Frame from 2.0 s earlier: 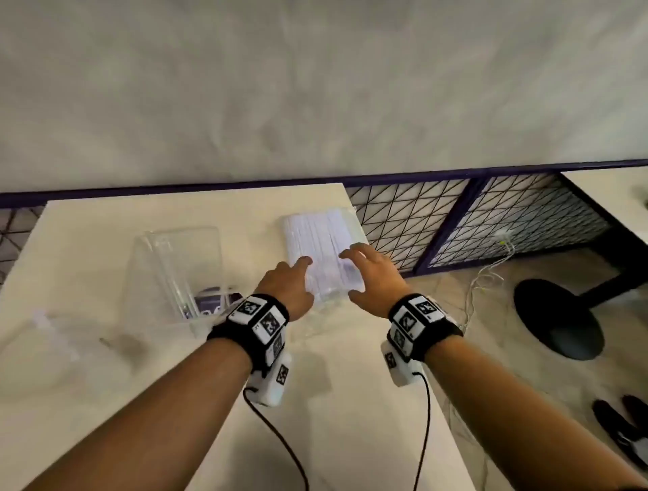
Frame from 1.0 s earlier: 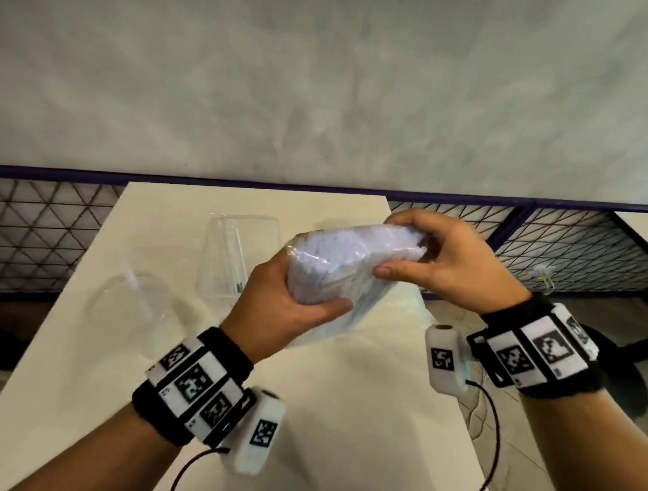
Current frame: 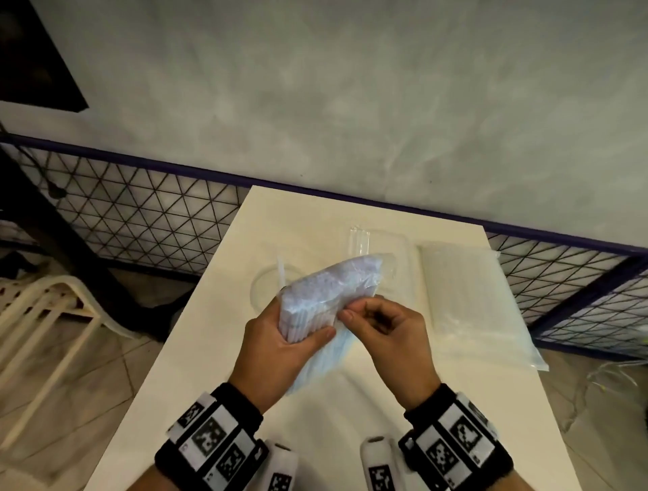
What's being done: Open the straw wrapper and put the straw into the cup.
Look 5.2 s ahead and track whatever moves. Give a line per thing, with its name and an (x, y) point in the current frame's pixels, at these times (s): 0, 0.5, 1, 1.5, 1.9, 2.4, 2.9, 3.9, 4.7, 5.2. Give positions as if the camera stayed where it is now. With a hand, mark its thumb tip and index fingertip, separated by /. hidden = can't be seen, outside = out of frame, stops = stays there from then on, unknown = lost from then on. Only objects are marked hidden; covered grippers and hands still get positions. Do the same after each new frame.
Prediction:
plastic pack of pale purple straws: (324, 309) (346, 315) (350, 307) (332, 307) (324, 347) (306, 361) (309, 365) (305, 381) (306, 367) (306, 372)
left hand: (333, 332)/(313, 293) (356, 334)/(332, 299) (361, 330)/(339, 298) (341, 332)/(320, 299) (316, 373)/(306, 334) (304, 385)/(291, 347) (306, 382)/(296, 336) (287, 421)/(293, 347) (301, 405)/(290, 365) (311, 420)/(299, 356)
right hand: (343, 316)/(347, 313) (362, 322)/(365, 330) (361, 320)/(365, 312) (354, 322)/(353, 333) (368, 303)/(383, 298) (351, 399)/(326, 407) (356, 341)/(324, 344) (351, 399)/(321, 347) (315, 397)/(318, 362) (311, 402)/(316, 377)

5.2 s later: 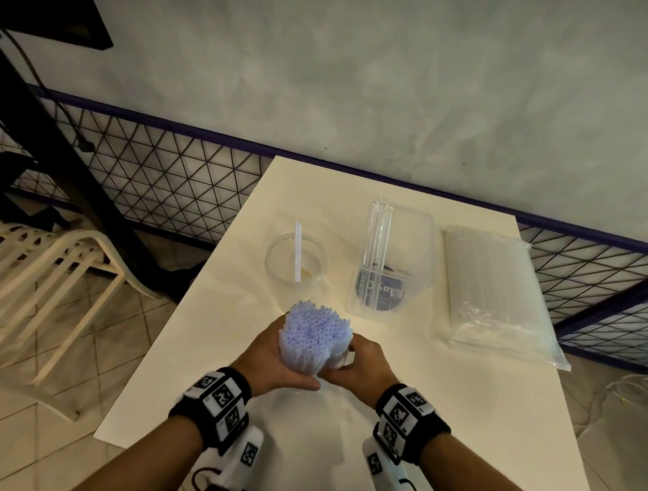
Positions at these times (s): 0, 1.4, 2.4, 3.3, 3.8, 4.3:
plastic pack of pale purple straws: (315, 341) (289, 333) (288, 330) (286, 329) (264, 323) (266, 322)
handful of pale purple straws: hidden hidden (337, 309) (329, 292) (347, 198) (302, 244)
left hand: (316, 388)/(309, 325) (292, 367)/(280, 324) (288, 364)/(278, 334) (286, 362)/(275, 338) (264, 355)/(253, 323) (266, 355)/(252, 324)
right hand: (317, 371)/(324, 348) (321, 336)/(328, 334) (329, 303)/(332, 304) (314, 284)/(316, 286) (340, 165)/(341, 168) (289, 224)/(299, 218)

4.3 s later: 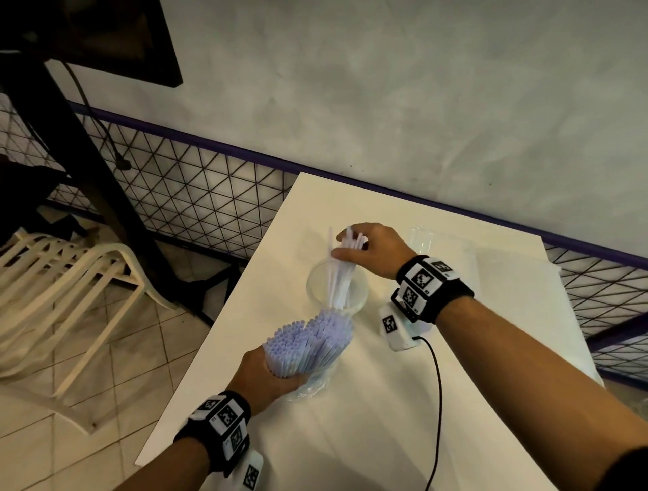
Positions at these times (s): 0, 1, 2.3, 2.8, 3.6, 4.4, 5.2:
handful of pale purple straws: (344, 269) (329, 274) (329, 274) (329, 274) hidden hidden hidden
handful of pale purple straws: hidden hidden (347, 314) (374, 268) (347, 279) hidden hidden
left hand: (310, 383)/(294, 350) (306, 382)/(293, 356) (308, 382)/(294, 352) (305, 382)/(293, 357) (303, 381)/(286, 367) (304, 379)/(288, 362) (304, 379)/(291, 355)
right hand: (334, 251)/(342, 244) (343, 342)/(342, 318) (341, 313)/(339, 312) (374, 239)/(374, 241) (372, 262)/(361, 248) (351, 289)/(318, 283) (343, 242)/(334, 225)

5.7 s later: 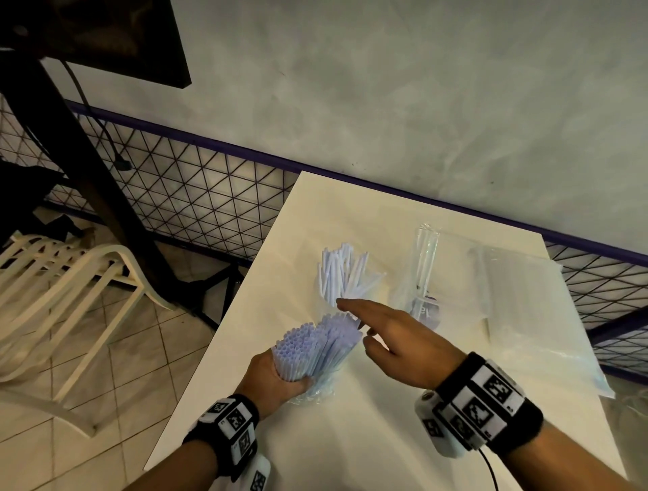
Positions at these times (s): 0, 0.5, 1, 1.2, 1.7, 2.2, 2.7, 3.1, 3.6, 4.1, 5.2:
handful of pale purple straws: hidden hidden hidden hidden (350, 323) (359, 301) (370, 291) (383, 266) (377, 233) hidden hidden
right hand: (366, 334)/(338, 299) (367, 330)/(343, 299) (356, 323)/(358, 289) (343, 341)/(343, 325) (339, 329)/(334, 316) (349, 295)/(350, 291) (360, 278)/(358, 273) (378, 247)/(375, 246) (376, 206)/(374, 206) (349, 268)/(350, 227) (348, 259)/(334, 245)

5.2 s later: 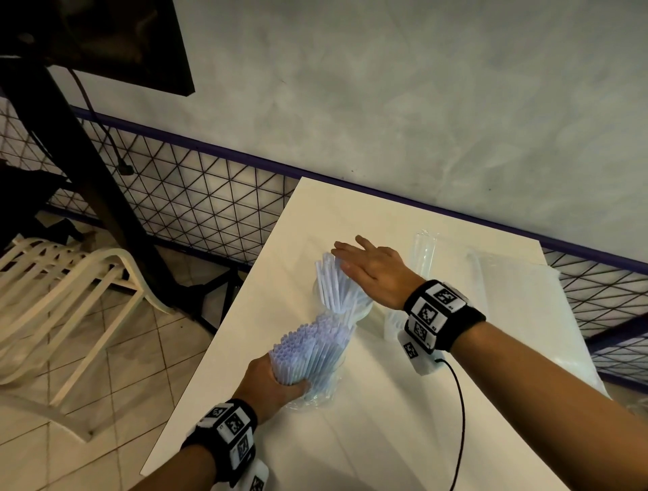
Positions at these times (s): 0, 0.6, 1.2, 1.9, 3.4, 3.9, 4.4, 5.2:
plastic pack of pale purple straws: (311, 355) (310, 356) (308, 357) (300, 357) (298, 359) (297, 360) (294, 359) (300, 356)
handful of pale purple straws: hidden hidden hidden hidden hidden (339, 334) (369, 275) hidden
left hand: (310, 385)/(295, 359) (309, 386)/(295, 363) (307, 389)/(294, 367) (301, 389)/(285, 367) (298, 389)/(291, 368) (300, 389)/(292, 373) stops
right hand: (346, 263)/(333, 250) (356, 306)/(345, 299) (375, 288)/(346, 244) (308, 278)/(319, 245) (321, 358)/(322, 338) (329, 338)/(332, 335) (369, 257)/(368, 252) (345, 279)/(351, 248)

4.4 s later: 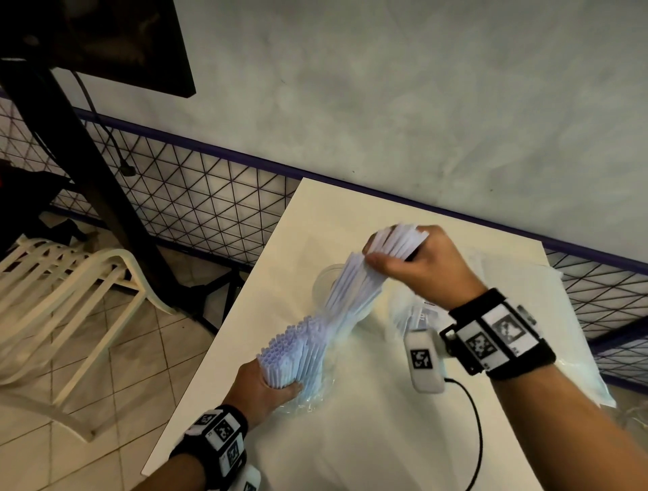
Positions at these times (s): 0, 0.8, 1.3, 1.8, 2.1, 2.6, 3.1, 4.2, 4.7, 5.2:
handful of pale purple straws: hidden hidden hidden hidden (340, 349) (337, 348) (343, 351) (394, 284) (392, 265) hidden
right hand: (370, 258)/(368, 253) (345, 280)/(351, 248) (368, 317)/(348, 295) (339, 361)/(344, 320) (324, 363)/(330, 338) (324, 353)/(332, 354) (329, 362)/(337, 365) (394, 269)/(391, 267) (395, 244)/(394, 244) (347, 267)/(361, 235)

